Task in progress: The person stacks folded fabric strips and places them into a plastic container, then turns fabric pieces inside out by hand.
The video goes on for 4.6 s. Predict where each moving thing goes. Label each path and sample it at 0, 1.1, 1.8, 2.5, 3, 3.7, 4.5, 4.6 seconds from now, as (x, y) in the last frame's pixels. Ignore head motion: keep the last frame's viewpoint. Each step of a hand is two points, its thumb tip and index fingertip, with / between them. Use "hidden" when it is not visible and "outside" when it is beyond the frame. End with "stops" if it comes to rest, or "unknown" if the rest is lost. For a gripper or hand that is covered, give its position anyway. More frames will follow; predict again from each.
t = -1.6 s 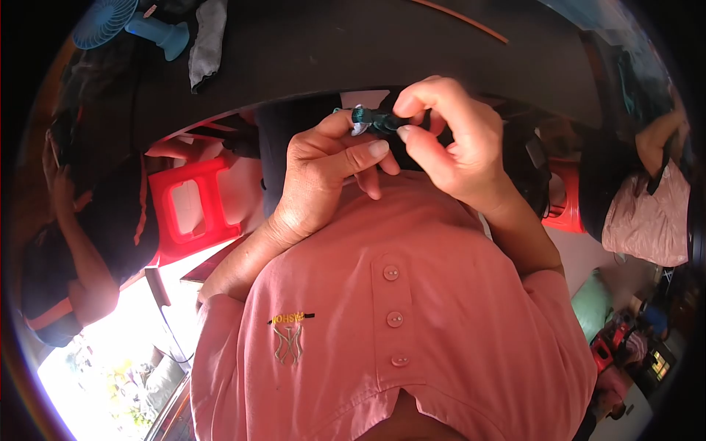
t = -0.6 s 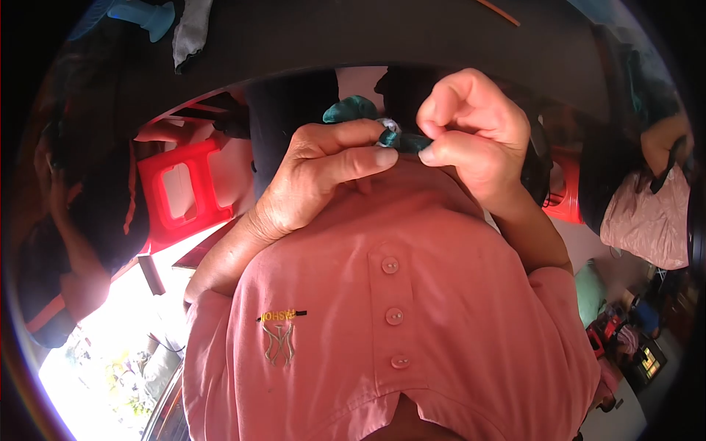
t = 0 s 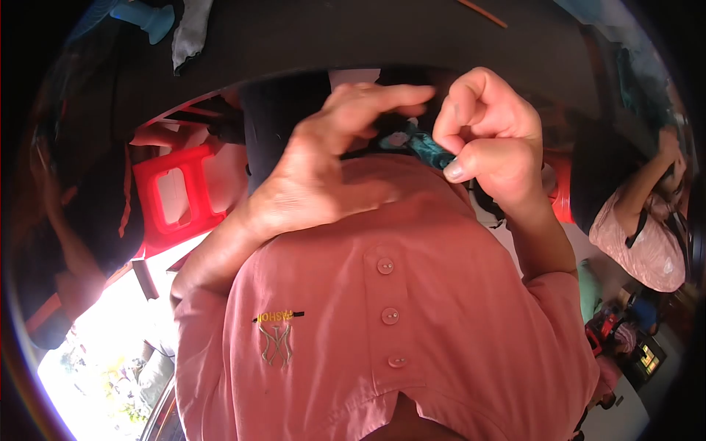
dark green velvet strip: (421, 144) (458, 30) (441, 45) (423, 45) (500, 19) (490, 19) stops
green velvet strip with grey backing: (191, 29) (191, 29) (191, 29) (191, 29) (191, 29) outside (314, 31) (332, 28)
left hand: (391, 189)/(421, 98) (377, 43)/(398, 6) (369, 82)/(380, 41) (357, 101)/(361, 55) (184, 29)/(172, 29) (233, 23)/(227, 15) (320, 43)/(309, 36) (334, 37)/(319, 33)
right hand: (459, 167)/(458, 113) (540, 53)/(547, 51) (516, 62)/(520, 54) (473, 88)/(506, 48) (421, 33)/(431, 10) (375, 21)/(381, 10) (340, 22)/(328, 1) (355, 18)/outside

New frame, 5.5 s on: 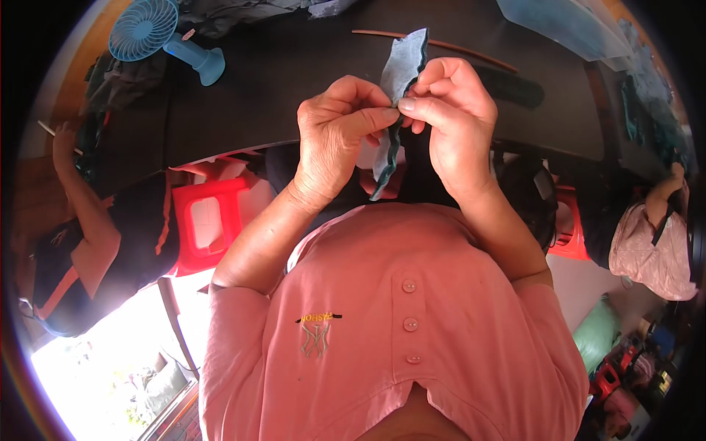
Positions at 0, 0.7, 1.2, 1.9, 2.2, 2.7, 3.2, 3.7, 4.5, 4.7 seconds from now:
green velvet strip with grey backing: (397, 108) (404, 106) (404, 111) (418, 103) (429, 92) (410, 112) (399, 118) (407, 126) (415, 133) (407, 142)
left hand: (388, 111)/(385, 102) (387, 105)/(393, 99) (389, 111)/(388, 99) (397, 101)/(419, 87) (414, 101)/(429, 82) (401, 101)/(426, 90) (399, 107)/(411, 93) (404, 119)/(427, 102) (414, 122)/(437, 110) (405, 133)/(426, 122)
right hand: (410, 99)/(422, 80) (419, 107)/(438, 90) (421, 108)/(443, 91) (430, 100)/(450, 85) (439, 103)/(460, 86) (425, 107)/(440, 103) (426, 110)/(436, 103) (433, 113)/(448, 113) (432, 128)/(446, 130) (427, 136)/(439, 132)

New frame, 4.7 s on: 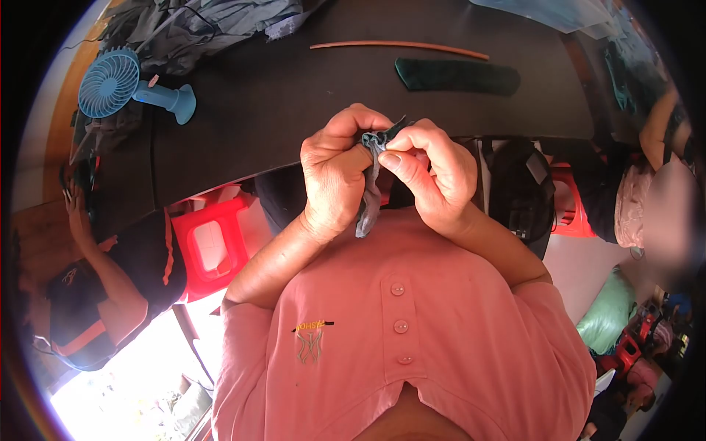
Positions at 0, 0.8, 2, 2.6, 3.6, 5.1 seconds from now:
green velvet strip with grey backing: (373, 160) (364, 163) (352, 140) (371, 195) (343, 150) (343, 148)
left hand: (369, 151)/(388, 137) (362, 152)/(385, 135) (350, 149)/(349, 147) (365, 233)/(384, 229) (367, 154)/(384, 193) (368, 146)/(392, 194)
right hand: (388, 154)/(399, 148) (394, 136)/(402, 128) (368, 110)/(346, 95) (315, 124)/(312, 112) (414, 142)/(400, 138) (420, 149)/(408, 140)

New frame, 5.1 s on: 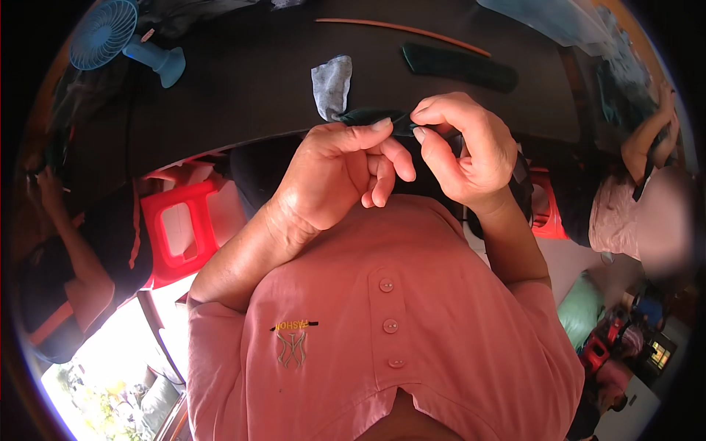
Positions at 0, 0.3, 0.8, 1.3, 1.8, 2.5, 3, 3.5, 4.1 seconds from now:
green velvet strip with grey backing: (353, 115) (350, 118) (349, 115) (351, 119) (342, 126) (353, 155) (392, 151) (397, 131) (416, 127)
left hand: (379, 116)/(399, 168) (370, 118)/(395, 162) (363, 114)/(377, 160) (373, 114)/(398, 162) (376, 143)/(372, 177) (345, 130)/(370, 189) (350, 160)/(360, 152) (370, 134)/(379, 132) (394, 143)/(395, 126)
right hand: (430, 127)/(425, 113) (416, 137)/(410, 129) (454, 140)/(452, 128) (433, 141)/(416, 124) (472, 157)/(471, 125) (389, 179)/(387, 194) (406, 185)/(414, 186) (404, 199)/(427, 190) (439, 111)/(446, 106)

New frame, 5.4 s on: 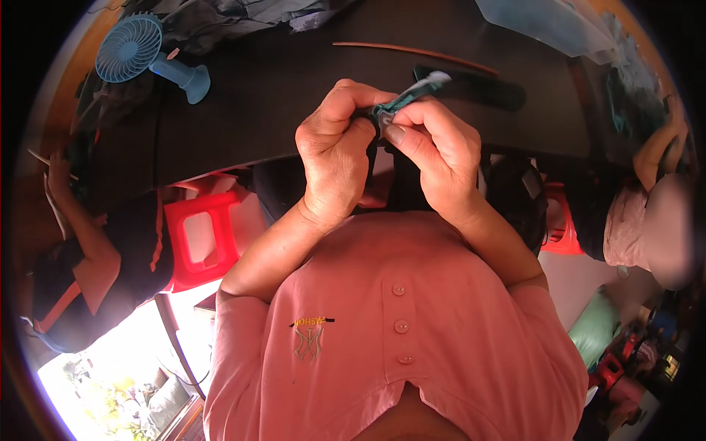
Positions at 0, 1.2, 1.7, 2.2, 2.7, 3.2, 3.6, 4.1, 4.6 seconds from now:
green velvet strip with grey backing: (386, 112) (399, 139) (392, 143) (396, 152) (388, 160) (352, 133) (360, 139) (368, 147) (407, 183)
left hand: (363, 127)/(387, 107) (385, 145)/(409, 135) (384, 146)/(405, 133) (394, 153)/(412, 142) (393, 154)/(402, 138) (350, 135)/(358, 115) (356, 149)/(364, 136) (367, 145)/(369, 138) (398, 206)/(412, 197)
right hand: (390, 130)/(399, 125) (405, 151)/(415, 143) (403, 159)/(412, 157) (419, 146)/(426, 145) (414, 145)/(429, 146) (378, 159)/(372, 147) (389, 139)/(378, 129) (395, 126)/(387, 112) (380, 101)/(393, 95)

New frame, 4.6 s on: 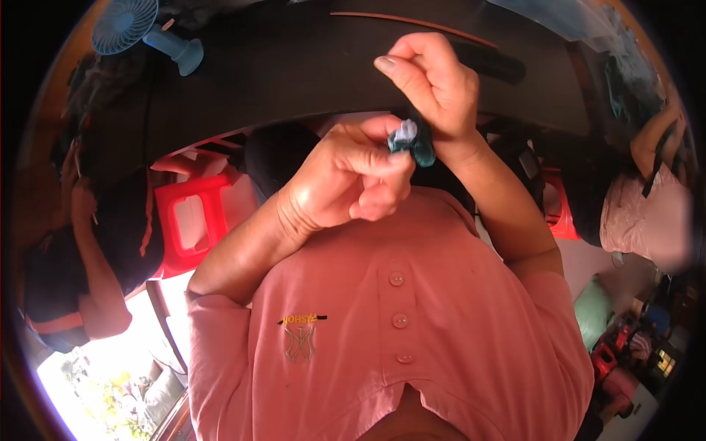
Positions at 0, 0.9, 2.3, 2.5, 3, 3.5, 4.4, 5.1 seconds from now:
green velvet strip with grey backing: (411, 139) (375, 85) (411, 131) (432, 147) (513, 139) (516, 89) (479, 50) (455, 38)
left hand: (403, 159)/(417, 153) (362, 79)/(382, 149) (334, 119)/(357, 89) (360, 118)/(419, 84) (417, 117)/(459, 109) (496, 93)/(482, 101) (424, 76)/(446, 54) (418, 73)/(421, 49)
right hand: (382, 59)/(396, 53) (436, 84)/(445, 59) (455, 173)/(487, 159) (471, 172)/(501, 155) (533, 141)/(541, 128) (554, 76)/(560, 70) (491, 87)/(513, 59) outside

